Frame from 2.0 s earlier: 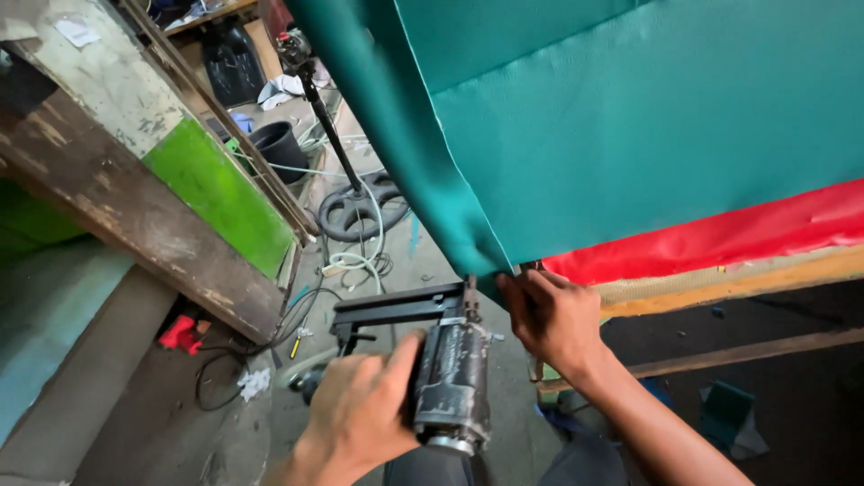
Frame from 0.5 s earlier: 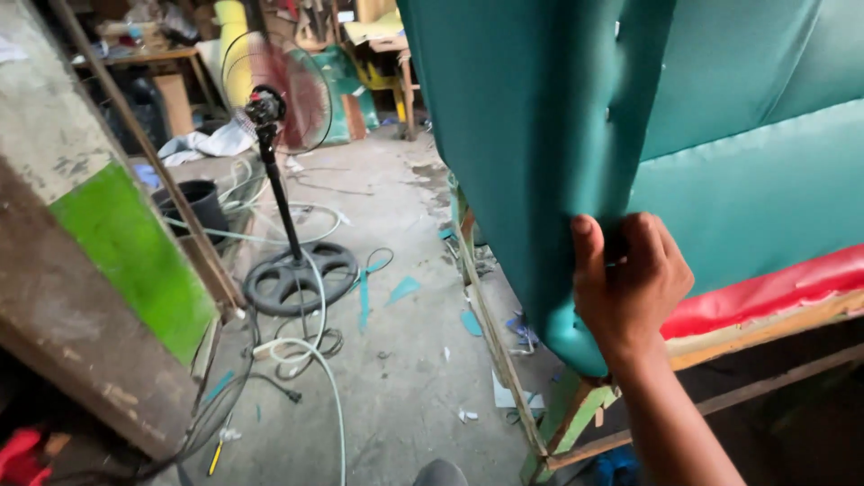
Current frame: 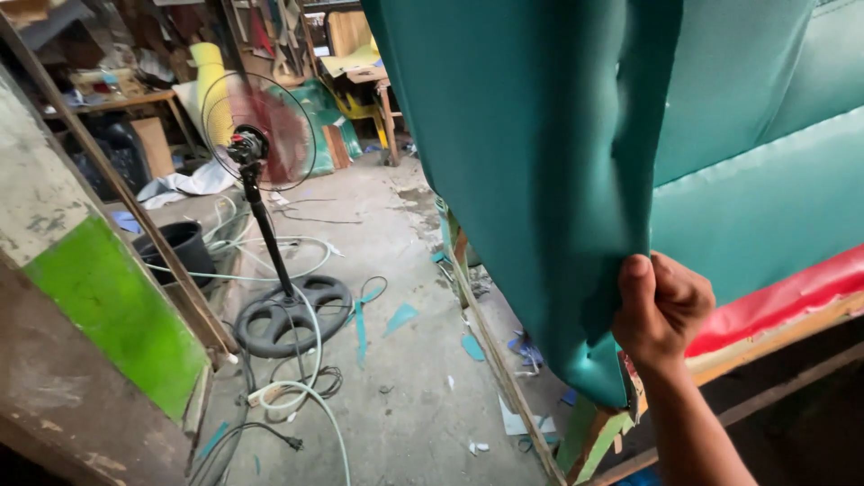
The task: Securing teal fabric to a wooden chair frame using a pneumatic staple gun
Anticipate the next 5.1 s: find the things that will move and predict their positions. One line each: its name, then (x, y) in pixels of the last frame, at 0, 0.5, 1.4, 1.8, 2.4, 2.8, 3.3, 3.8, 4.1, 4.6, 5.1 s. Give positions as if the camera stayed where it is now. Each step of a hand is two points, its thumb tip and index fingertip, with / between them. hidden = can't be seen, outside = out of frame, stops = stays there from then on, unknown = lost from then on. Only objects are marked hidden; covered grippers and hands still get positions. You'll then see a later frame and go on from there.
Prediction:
pneumatic staple gun: hidden (393, 451) (552, 386) (553, 384) (545, 404) (545, 416) (549, 429) (556, 428) (556, 396) (555, 411) (545, 356)
teal vinyl fabric panel: (533, 189) (497, 188) (416, 167) (407, 180) (410, 184) (418, 199) (432, 212) (439, 189) (434, 180) (432, 176) (449, 170)
right hand: (640, 255)/(645, 313) (605, 252)/(640, 291) (592, 278)/(613, 280) (576, 300)/(599, 302) (589, 309)/(607, 316) (585, 307)/(608, 315) (583, 307)/(610, 319) (570, 281)/(609, 306) (587, 285)/(620, 306) (604, 280)/(612, 264) (589, 216)/(653, 243)

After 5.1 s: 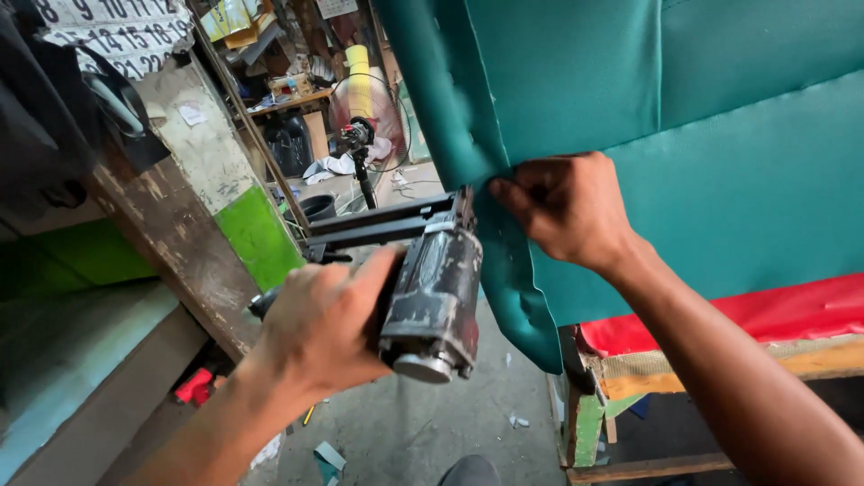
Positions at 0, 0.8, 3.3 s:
pneumatic staple gun: (412, 273) (432, 251) hidden
teal vinyl fabric panel: (466, 149) (448, 136) outside
left hand: (428, 331)/(409, 256) (447, 304)/(416, 266) unknown
right hand: (496, 183)/(553, 209) (504, 188)/(519, 200) (524, 298)/(519, 293)

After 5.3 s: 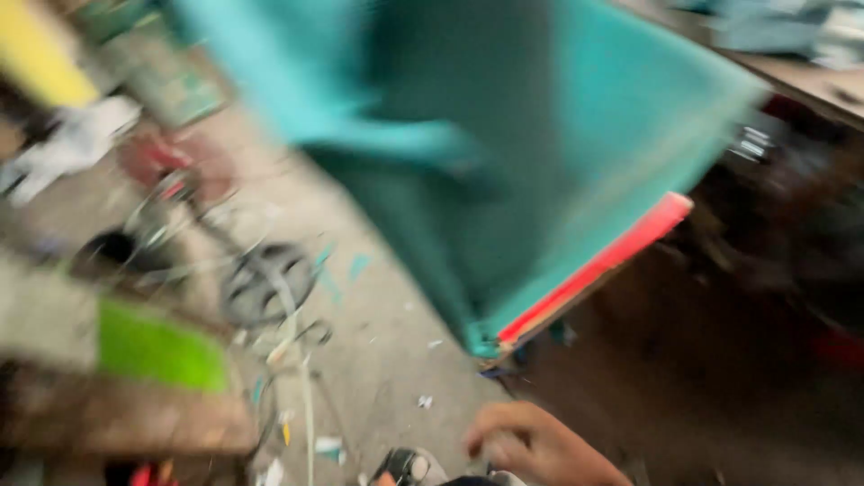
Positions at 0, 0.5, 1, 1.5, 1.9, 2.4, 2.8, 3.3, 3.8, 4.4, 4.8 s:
pneumatic staple gun: hidden hidden (291, 400) (256, 291) (280, 205) (334, 169) (363, 173) (351, 171) (366, 173) (326, 161) (318, 129)
teal vinyl fabric panel: (425, 175) (425, 175) (425, 175) (425, 175) (425, 175) (425, 175) (379, 200) (386, 189) (383, 191) (366, 192) (347, 183)

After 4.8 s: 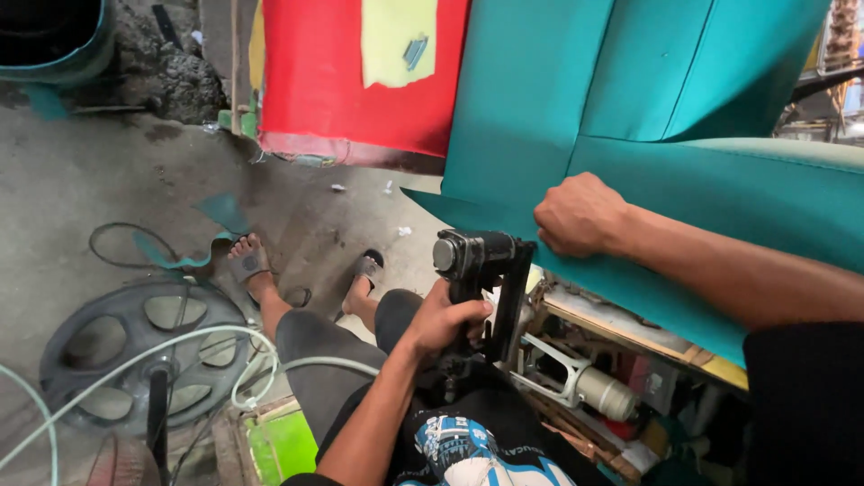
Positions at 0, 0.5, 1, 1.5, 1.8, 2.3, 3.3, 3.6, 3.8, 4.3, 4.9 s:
pneumatic staple gun: (478, 277) (493, 276) (495, 279) (492, 260) (505, 262) (510, 283) (510, 297) (472, 295) (432, 275) (452, 80) (635, 131)
teal vinyl fabric panel: (635, 283) (644, 298) (697, 366) (674, 319) (670, 328) (663, 324) (655, 311) (841, 446) stops
left hand: (501, 306)/(482, 327) (501, 302)/(489, 314) (508, 320)/(497, 338) (508, 308)/(493, 329) (510, 310)/(493, 328) (511, 312)/(500, 323) (509, 309)/(496, 319) (464, 292)/(461, 276) (415, 280)/(409, 257) (409, 120)/(387, 46) (565, 149)/(571, 140)
right hand: (545, 235)/(567, 231) (547, 237)/(569, 238) (581, 311)/(568, 282) (576, 255)/(596, 257) (574, 255)/(592, 255) (576, 256)/(595, 257) (554, 236)/(569, 230) (507, 178)/(522, 174) (442, 74)/(438, 78) (534, 262)/(535, 287) outside

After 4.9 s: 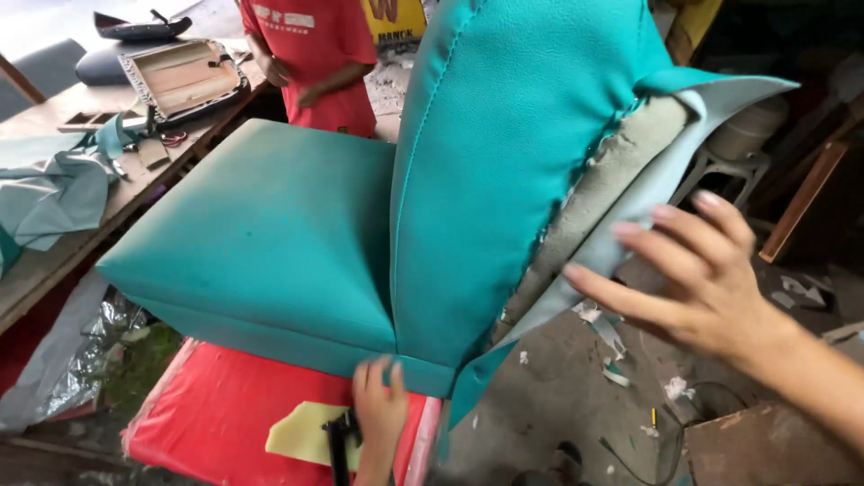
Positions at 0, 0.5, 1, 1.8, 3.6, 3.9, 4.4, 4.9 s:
pneumatic staple gun: (340, 437) (340, 437) (340, 437) (340, 437) (269, 378) (444, 330) (468, 306) (479, 300)
teal vinyl fabric panel: (635, 216) (683, 123) (562, 269) (609, 198) (601, 186) (607, 186) (622, 186) (625, 177)
left hand: (395, 373)/(391, 363) (568, 274)/(545, 263) (578, 259)/(536, 274) (549, 260)/(501, 279) (295, 419)/(266, 430) (365, 372)/(426, 305) (402, 326)/(453, 271) (425, 325)/(442, 286)
right hand: (595, 274)/(582, 263) (611, 221)/(609, 217) (572, 217)/(577, 211) (585, 280)/(713, 185) (566, 190)/(683, 47) (560, 195)/(685, 46) (559, 194)/(685, 54) (552, 185)/(683, 56)

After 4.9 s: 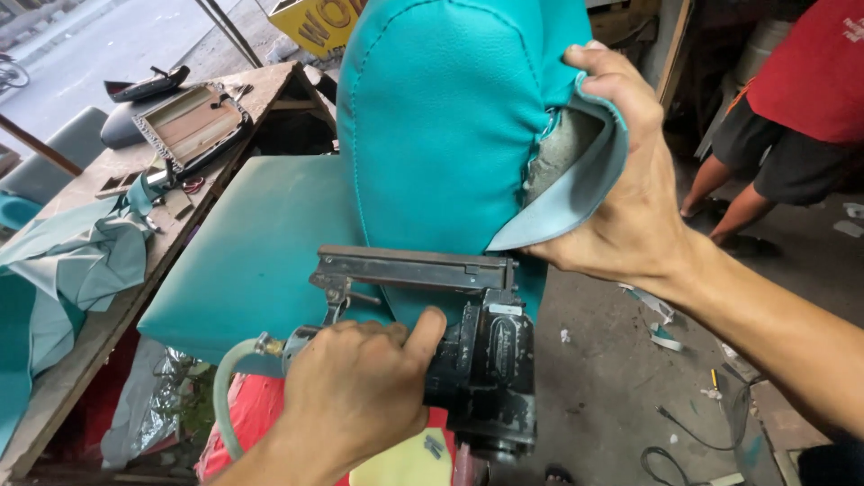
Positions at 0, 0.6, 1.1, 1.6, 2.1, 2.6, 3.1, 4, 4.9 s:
pneumatic staple gun: (459, 340) (457, 360) (453, 338) (456, 328) (455, 332) (459, 314) (424, 440) outside (490, 485)
teal vinyl fabric panel: (560, 216) (533, 255) (529, 237) (531, 232) (534, 228) (527, 223) (543, 224) (543, 224) (567, 242)
left hand: (408, 375)/(418, 334) (405, 370)/(433, 326) (396, 360)/(427, 296) (399, 369)/(430, 287) (383, 385)/(424, 291) (404, 383)/(419, 281) (425, 453)/(422, 438) outside outside/(504, 466)
right hand: (494, 229)/(588, 86) (536, 218)/(523, 211) (512, 194)/(549, 190) (515, 184)/(535, 176) (513, 177)/(555, 174) (512, 153)/(561, 175) (553, 299)/(573, 301) (481, 377)/(489, 348) (506, 345)/(514, 340)

